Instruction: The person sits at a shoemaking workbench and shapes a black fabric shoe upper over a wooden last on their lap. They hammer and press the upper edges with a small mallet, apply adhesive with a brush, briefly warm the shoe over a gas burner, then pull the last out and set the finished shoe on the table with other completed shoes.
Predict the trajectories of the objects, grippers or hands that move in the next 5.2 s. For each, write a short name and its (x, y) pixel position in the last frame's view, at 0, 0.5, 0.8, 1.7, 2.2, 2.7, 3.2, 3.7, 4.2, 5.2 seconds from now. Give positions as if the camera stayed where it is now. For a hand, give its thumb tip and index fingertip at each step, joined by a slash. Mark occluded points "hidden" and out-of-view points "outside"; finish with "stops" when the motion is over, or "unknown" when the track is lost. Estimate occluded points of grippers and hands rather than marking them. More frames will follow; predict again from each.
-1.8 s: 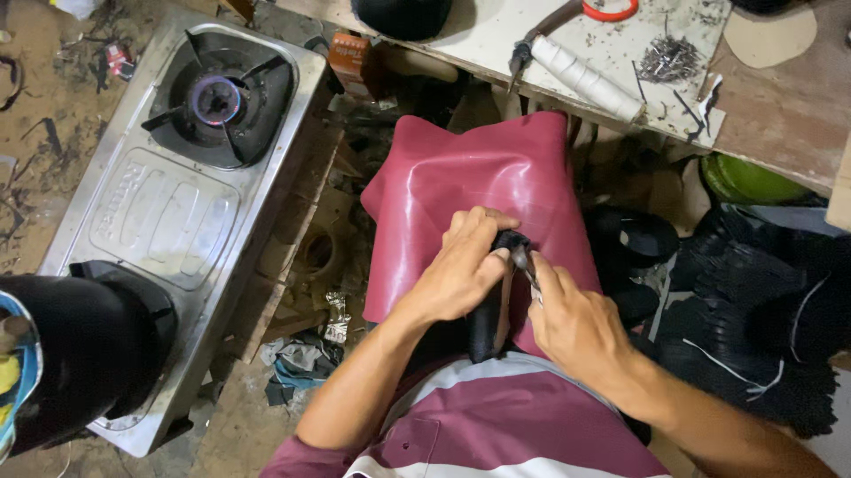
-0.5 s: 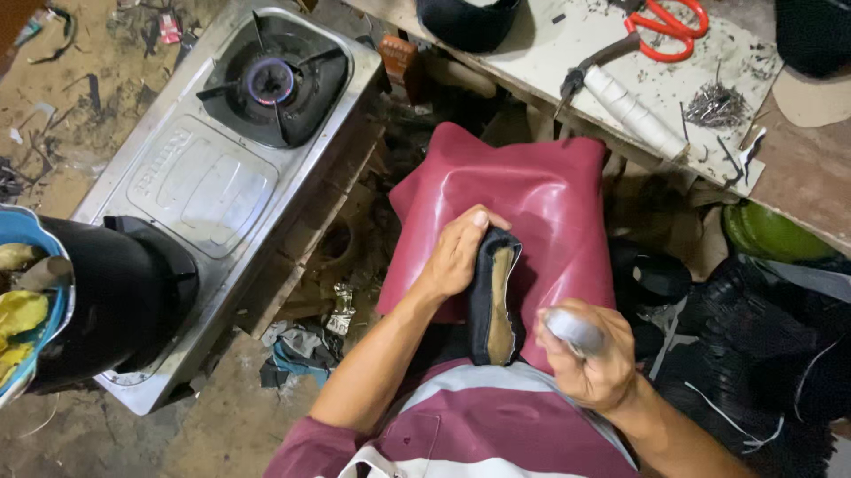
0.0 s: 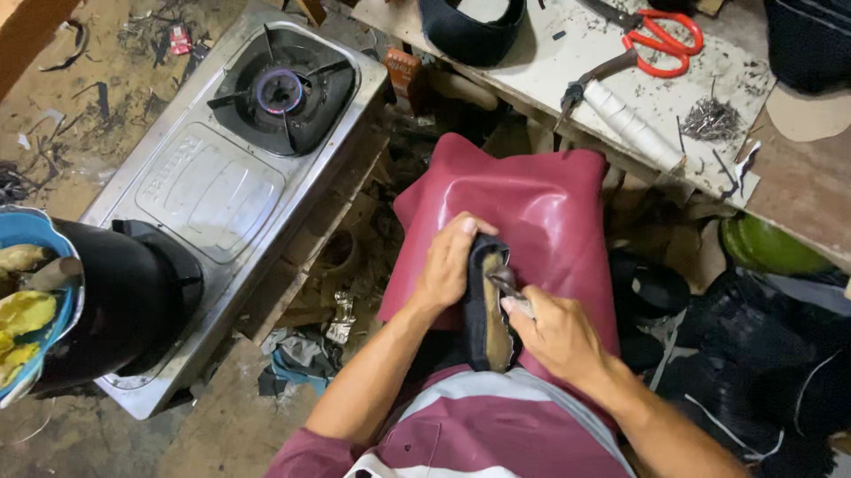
black shoe on wooden last: (489, 303) (481, 238) (491, 242) (490, 247) (494, 231) (520, 230) (519, 225) stops
metal pliers with white-wrapped handles: (512, 295) (500, 270) (517, 277) (478, 285) (534, 370) (542, 354) stops
hammer with white-wrapped handle: (620, 117) (620, 117) (620, 117) (620, 117) (620, 117) (620, 117) (610, 104) (676, 245) (569, 331) (556, 312)
left hand: (469, 222)/(493, 233) (455, 249)/(454, 212) (477, 275)/(476, 234) (459, 270)/(462, 240) (405, 229)/(419, 211) (472, 266)/(458, 204) (470, 255)/(462, 205) (469, 256)/(459, 207) (472, 262)/(449, 206) (471, 256)/(451, 201)
right hand: (509, 306)/(523, 308) (494, 289)/(490, 279) (521, 307)/(511, 259) (486, 308)/(485, 261) (540, 383)/(533, 344) (584, 273)/(583, 241) (621, 142)/(626, 103) (607, 254)/(603, 238) (519, 298)/(521, 279) (508, 291)/(517, 259)

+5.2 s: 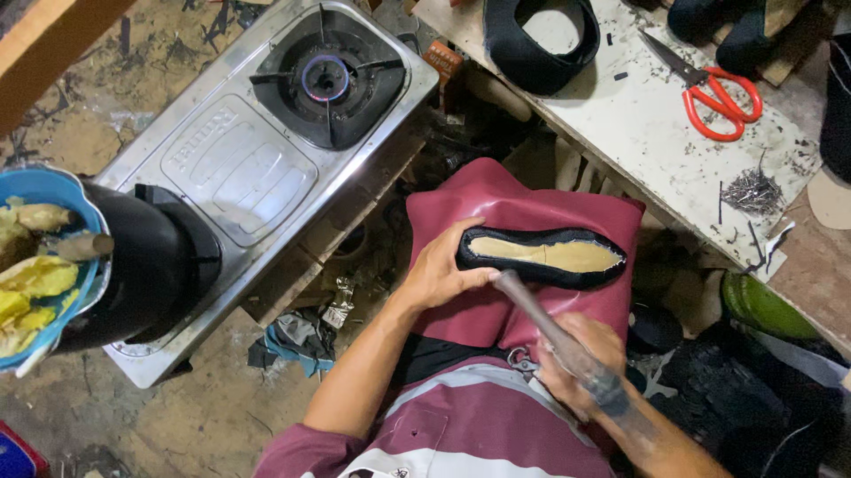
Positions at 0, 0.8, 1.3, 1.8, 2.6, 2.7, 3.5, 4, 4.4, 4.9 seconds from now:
black shoe on wooden last: (543, 256) (542, 265) (562, 276) (556, 280) (551, 281) (551, 279) (502, 249) (521, 241) (540, 249) (534, 263)
hammer with white-wrapped handle: (580, 364) (578, 300) (746, 424) (723, 403) (759, 409) (644, 339) (693, 179) (695, 199) stops
left hand: (493, 280)/(480, 220) (497, 294)/(482, 233) (505, 270)/(529, 233) (499, 270)/(520, 236) (495, 276)/(521, 236) (494, 280)/(523, 233) (449, 256)/(512, 283) (482, 214)/(549, 243) (497, 242)/(555, 277) (497, 241)/(561, 273)
right hand: (527, 324)/(541, 296) (564, 331)/(565, 308) (657, 389)/(648, 360) (640, 375)/(639, 364) (673, 381)/(685, 360) (618, 357)/(627, 351) (666, 216)/(694, 176) (616, 262)/(643, 234) (576, 301)/(584, 273) (595, 299)/(612, 266)

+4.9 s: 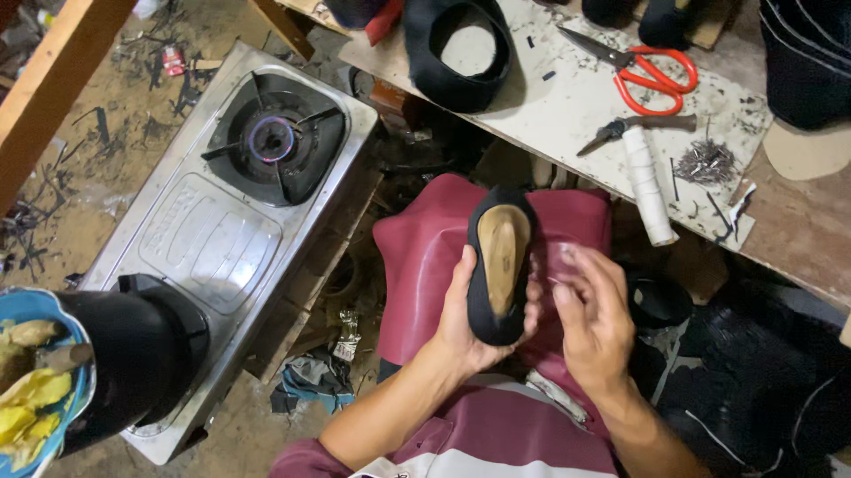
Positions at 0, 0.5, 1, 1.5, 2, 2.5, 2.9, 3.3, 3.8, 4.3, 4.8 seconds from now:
black shoe on wooden last: (501, 263) (504, 267) (505, 269) (492, 278) (483, 263) (448, 242) (447, 239) (461, 241) (464, 242) (457, 239) (449, 228)
red-handled scissors: (637, 70) (637, 70) (637, 70) (637, 70) (634, 70) (623, 63) (596, 160) (553, 265) (566, 264) (585, 261) (609, 126)
left hand: (460, 248)/(529, 268) (471, 249)/(524, 259) (476, 252)/(528, 259) (463, 259)/(513, 280) (447, 247)/(509, 268) (408, 229)/(477, 236) (408, 227)/(474, 232) (422, 226)/(484, 230) (425, 227)/(488, 230) (419, 229)/(471, 218) (423, 229)/(462, 209)
right hand: (561, 290)/(573, 253) (525, 323)/(542, 302) (551, 316)/(554, 303) (584, 287)/(595, 278) (659, 95)/(662, 76) (637, 82)/(646, 57) (578, 160)/(608, 137) (549, 288)/(574, 233) (561, 280)/(599, 237) (581, 281)/(614, 241) (606, 148)/(645, 147)

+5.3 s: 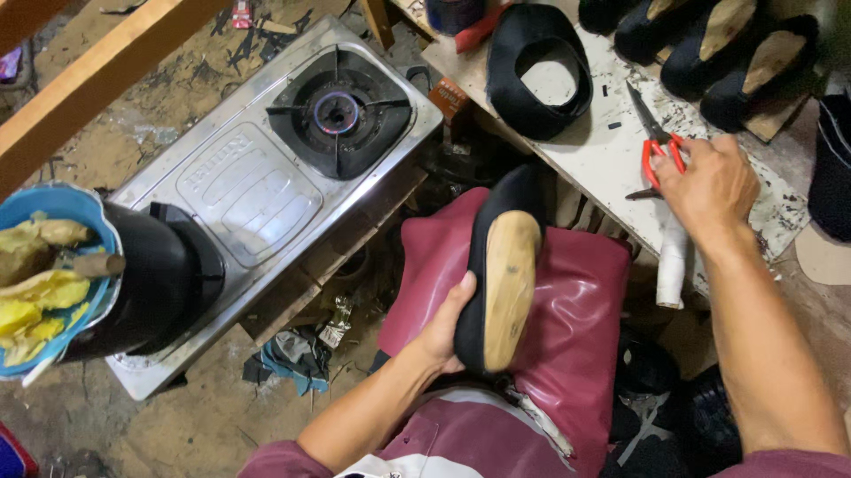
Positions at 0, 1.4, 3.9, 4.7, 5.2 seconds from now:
black shoe on wooden last: (503, 270) (507, 217) hidden hidden hidden
red-handled scissors: (658, 139) (679, 158) stops
left hand: (467, 276)/(515, 282) (476, 278)/(479, 231) (538, 335)/(554, 313) (533, 305)/(542, 279) (520, 263)/(515, 179)
right hand: (649, 156)/(680, 147) (580, 303)/(578, 275) unknown

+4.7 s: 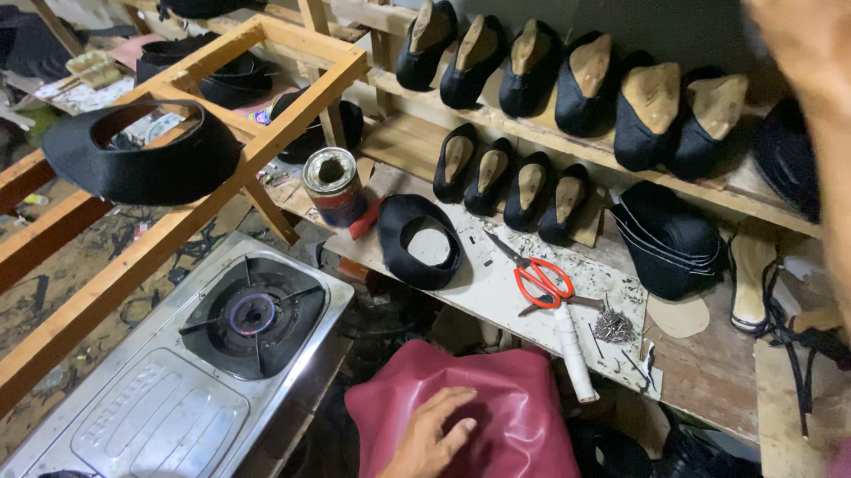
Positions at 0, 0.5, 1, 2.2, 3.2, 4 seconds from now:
wooden shoe last: hidden (529, 347) (412, 380) (267, 280) (468, 415) (469, 406)
left hand: (468, 425)/(468, 396) (433, 392)/(412, 321) (377, 375)/(384, 360) (428, 404)/(425, 383) (403, 413)/(395, 399) (392, 410)/(385, 389)

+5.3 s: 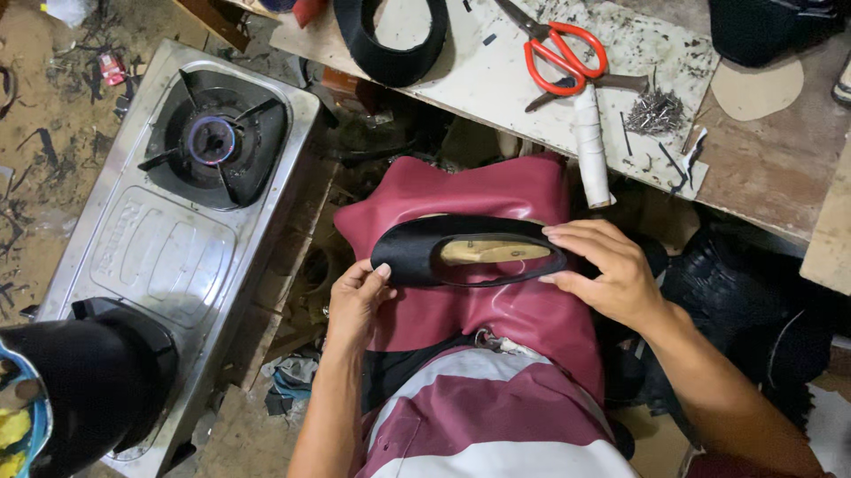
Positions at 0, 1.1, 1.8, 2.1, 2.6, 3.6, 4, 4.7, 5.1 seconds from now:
wooden shoe last: (484, 250) (479, 241) (485, 248) (478, 268) (470, 283) (486, 250) (487, 226) (462, 290) (446, 303)
black fabric shoe upper: (463, 250) (462, 237) (468, 244) (465, 255) (464, 265) (470, 243) (466, 235) (465, 277) (450, 294)
left hand: (384, 267)/(387, 266) (390, 247)/(387, 247) (386, 253)/(382, 256) (366, 275)/(364, 280) (365, 288)/(363, 293) (367, 266)/(369, 271) (395, 261)/(395, 268) (450, 279)/(446, 222) (440, 273)/(444, 243)
right hand: (549, 278)/(553, 238) (554, 261)/(553, 232) (556, 269)/(555, 236) (544, 293)/(555, 236) (547, 297)/(552, 257) (566, 259)/(569, 219) (455, 294)/(455, 272) (476, 269)/(476, 232) (456, 279)/(454, 257)

